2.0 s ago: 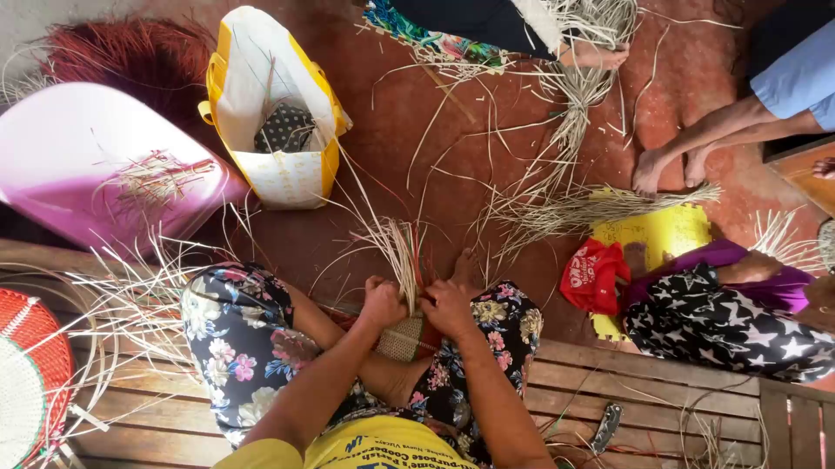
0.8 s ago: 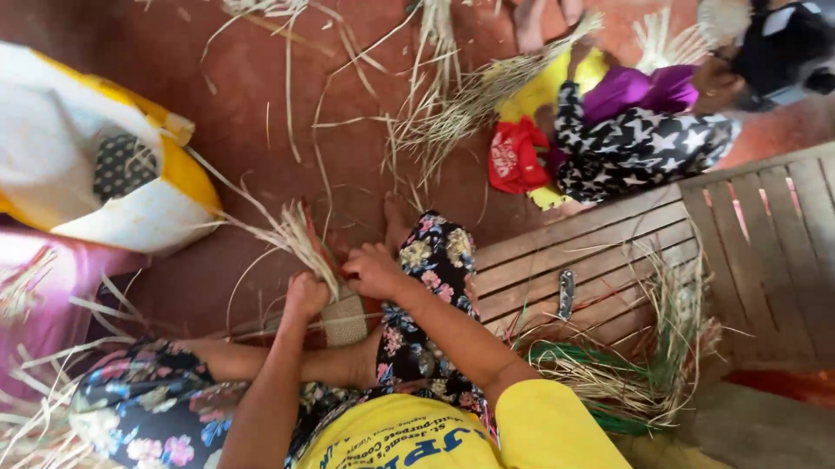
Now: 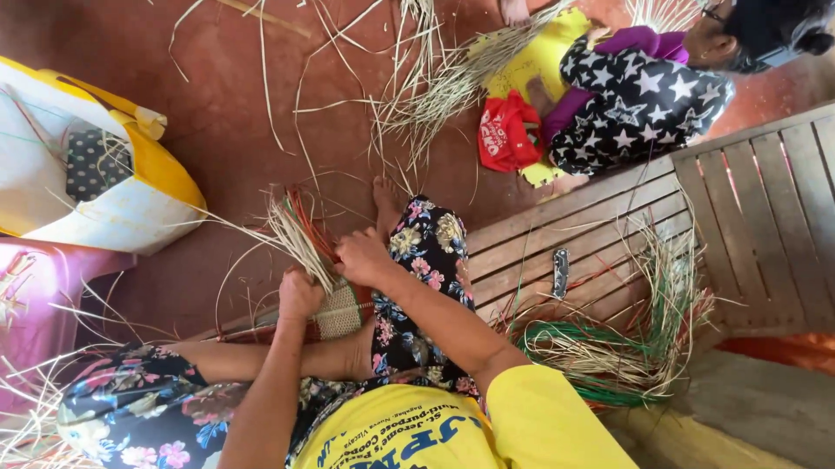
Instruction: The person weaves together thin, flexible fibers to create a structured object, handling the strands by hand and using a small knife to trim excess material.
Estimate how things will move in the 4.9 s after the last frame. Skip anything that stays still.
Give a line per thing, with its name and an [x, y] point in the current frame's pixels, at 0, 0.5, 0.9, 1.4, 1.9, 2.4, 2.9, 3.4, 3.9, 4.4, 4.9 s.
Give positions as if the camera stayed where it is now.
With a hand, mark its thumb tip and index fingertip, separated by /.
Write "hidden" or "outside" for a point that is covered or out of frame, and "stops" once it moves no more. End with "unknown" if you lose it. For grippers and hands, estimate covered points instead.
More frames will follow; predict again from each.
left hand: [318, 284]/[315, 288] [334, 278]/[325, 268] [323, 280]/[314, 283] [327, 274]/[323, 279] [334, 274]/[327, 278] [329, 274]/[320, 277] [329, 274]/[322, 286] [337, 274]/[328, 279] [332, 271]/[326, 284] [325, 274]/[322, 277] [322, 278]/[319, 281]
right hand: [333, 269]/[344, 265] [331, 265]/[341, 265] [334, 277]/[342, 269] [337, 262]/[348, 256] [329, 259]/[344, 257] [351, 283]/[360, 271] [344, 268]/[347, 261] [349, 277]/[360, 265] [345, 267]/[352, 262] [338, 262]/[340, 254] [338, 264]/[347, 260]

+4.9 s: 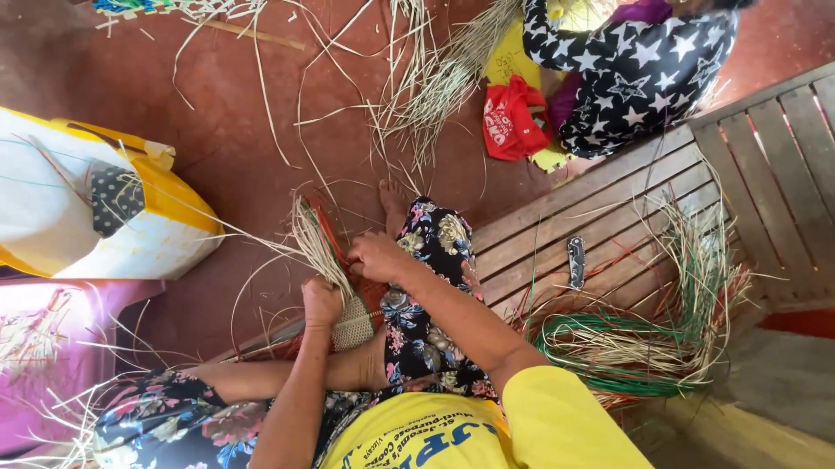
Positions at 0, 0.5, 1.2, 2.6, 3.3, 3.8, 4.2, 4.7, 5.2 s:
partly woven straw fan with long loose fibers: [351, 315] [353, 320] [350, 313] [353, 311] [342, 307] [343, 303] [335, 314] [329, 322] [316, 324]
left hand: [336, 288]/[335, 292] [345, 285]/[340, 289] [344, 275]/[343, 278] [338, 272]/[342, 276] [309, 253]/[320, 246] [315, 248]/[302, 248] [344, 253]/[342, 244] [335, 235]/[305, 199] [309, 204]/[264, 162]
right hand: [348, 275]/[357, 269] [344, 268]/[347, 265] [349, 261]/[352, 257] [355, 265]/[358, 267] [282, 304]/[308, 242] [318, 297]/[316, 283] [279, 291]/[269, 284] [311, 303]/[286, 287] [329, 291]/[311, 278]

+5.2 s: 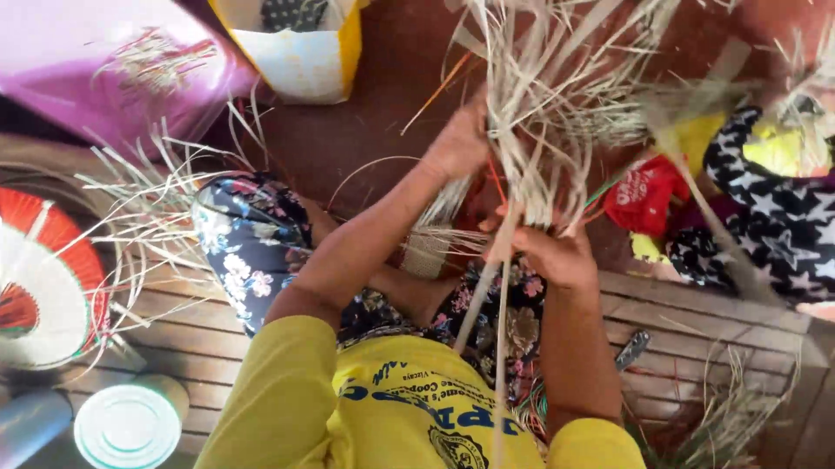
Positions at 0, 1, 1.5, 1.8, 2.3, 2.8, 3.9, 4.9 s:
partly woven straw fan with long loose fibers: [434, 241] [463, 245] [424, 230] [431, 234] [445, 242] [437, 237] [439, 234] [451, 232]
single red fiber strand: hidden hidden hidden hidden hidden hidden [458, 169] [566, 206]
left hand: [518, 142]/[513, 78] [501, 28]/[498, 42] unknown
right hand: [514, 234]/[503, 210] [510, 365]/[505, 363] [553, 468]/[558, 462] outside [587, 271]/[588, 265] [482, 207]/[474, 205] [471, 195]/[467, 180] [631, 173]/[691, 180]

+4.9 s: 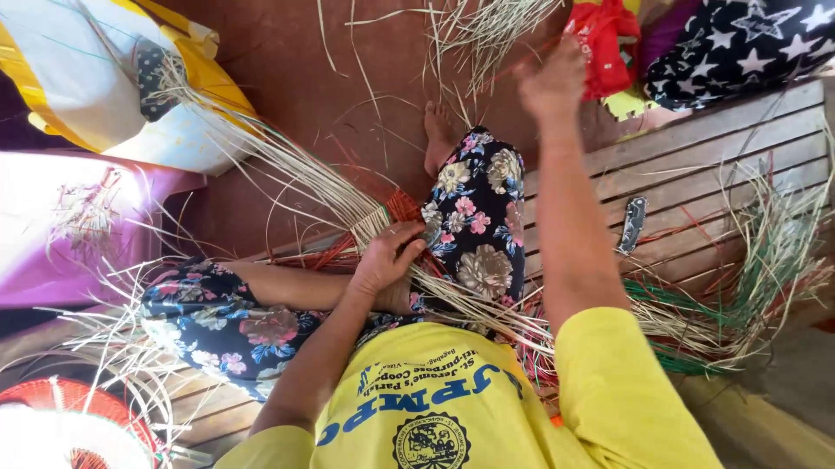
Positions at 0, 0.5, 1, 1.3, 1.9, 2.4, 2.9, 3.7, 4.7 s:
partly woven straw fan with long loose fibers: [374, 229] [369, 237] [369, 237] [369, 237] [393, 229] [394, 223] [393, 217] [381, 229] [379, 229]
single red fiber strand: [476, 137] [439, 151] [397, 166] [369, 176] [383, 182] [378, 180] [377, 181] [284, 207] [422, 147]
right hand: [514, 69]/[577, 37] [402, 158]/[403, 153] [393, 172]/[397, 172] [396, 161]/[401, 173] [387, 184]/[389, 187] [388, 181]/[387, 185] [387, 181]/[389, 183] [349, 242]/[347, 239] [508, 72]/[493, 75]

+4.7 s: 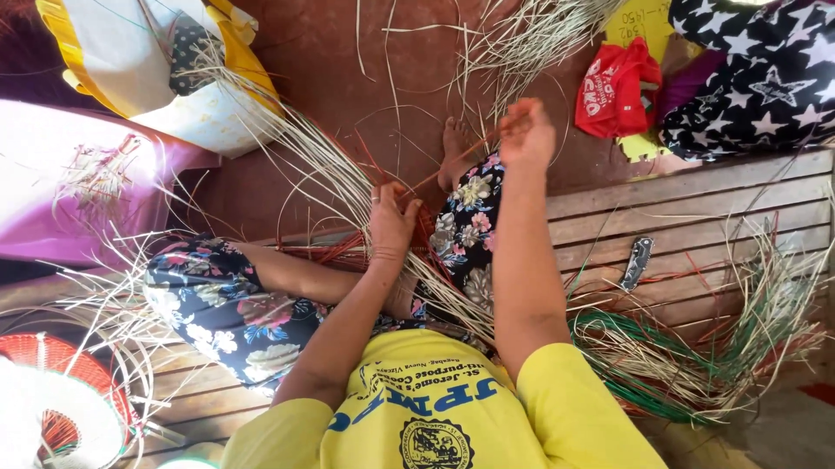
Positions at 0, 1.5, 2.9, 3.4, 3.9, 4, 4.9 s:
single red fiber strand: [450, 162] [464, 166] hidden [385, 206] [385, 211] [385, 210] [374, 204]
left hand: [422, 204]/[402, 193] [422, 203]/[405, 193] [400, 197]/[404, 211] [350, 230]/[354, 228] [354, 236]/[358, 231] [354, 235]/[358, 231] [325, 217]/[334, 220]
right hand: [543, 104]/[530, 104] [547, 97]/[542, 91] [404, 171]/[394, 172] [413, 188]/[412, 186] [416, 190]/[417, 187] [412, 191]/[414, 188] [405, 194]/[408, 194]

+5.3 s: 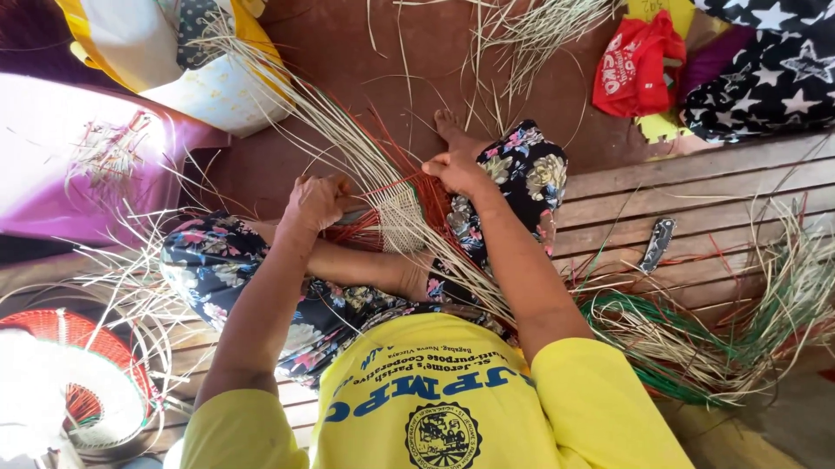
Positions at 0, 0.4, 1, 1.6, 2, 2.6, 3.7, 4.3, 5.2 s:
single red fiber strand: [389, 185] [396, 194] [278, 203] [358, 223] [371, 216] [401, 200] [401, 200] hidden hidden
left hand: [349, 202]/[344, 196] [396, 264]/[403, 265] [165, 217]/[158, 209] [203, 324]/[189, 316] [174, 297]/[176, 301] [380, 204]/[371, 205] [384, 207]/[372, 211] [382, 207]/[379, 208] [382, 203]/[381, 203]
right hand: [413, 167]/[416, 164] [419, 167]/[423, 165] [426, 166]/[430, 164] [430, 185]/[442, 136] [425, 183]/[427, 185] [421, 182]/[421, 182] [419, 188]/[414, 169] [375, 265]/[371, 250] [429, 202]/[430, 195]

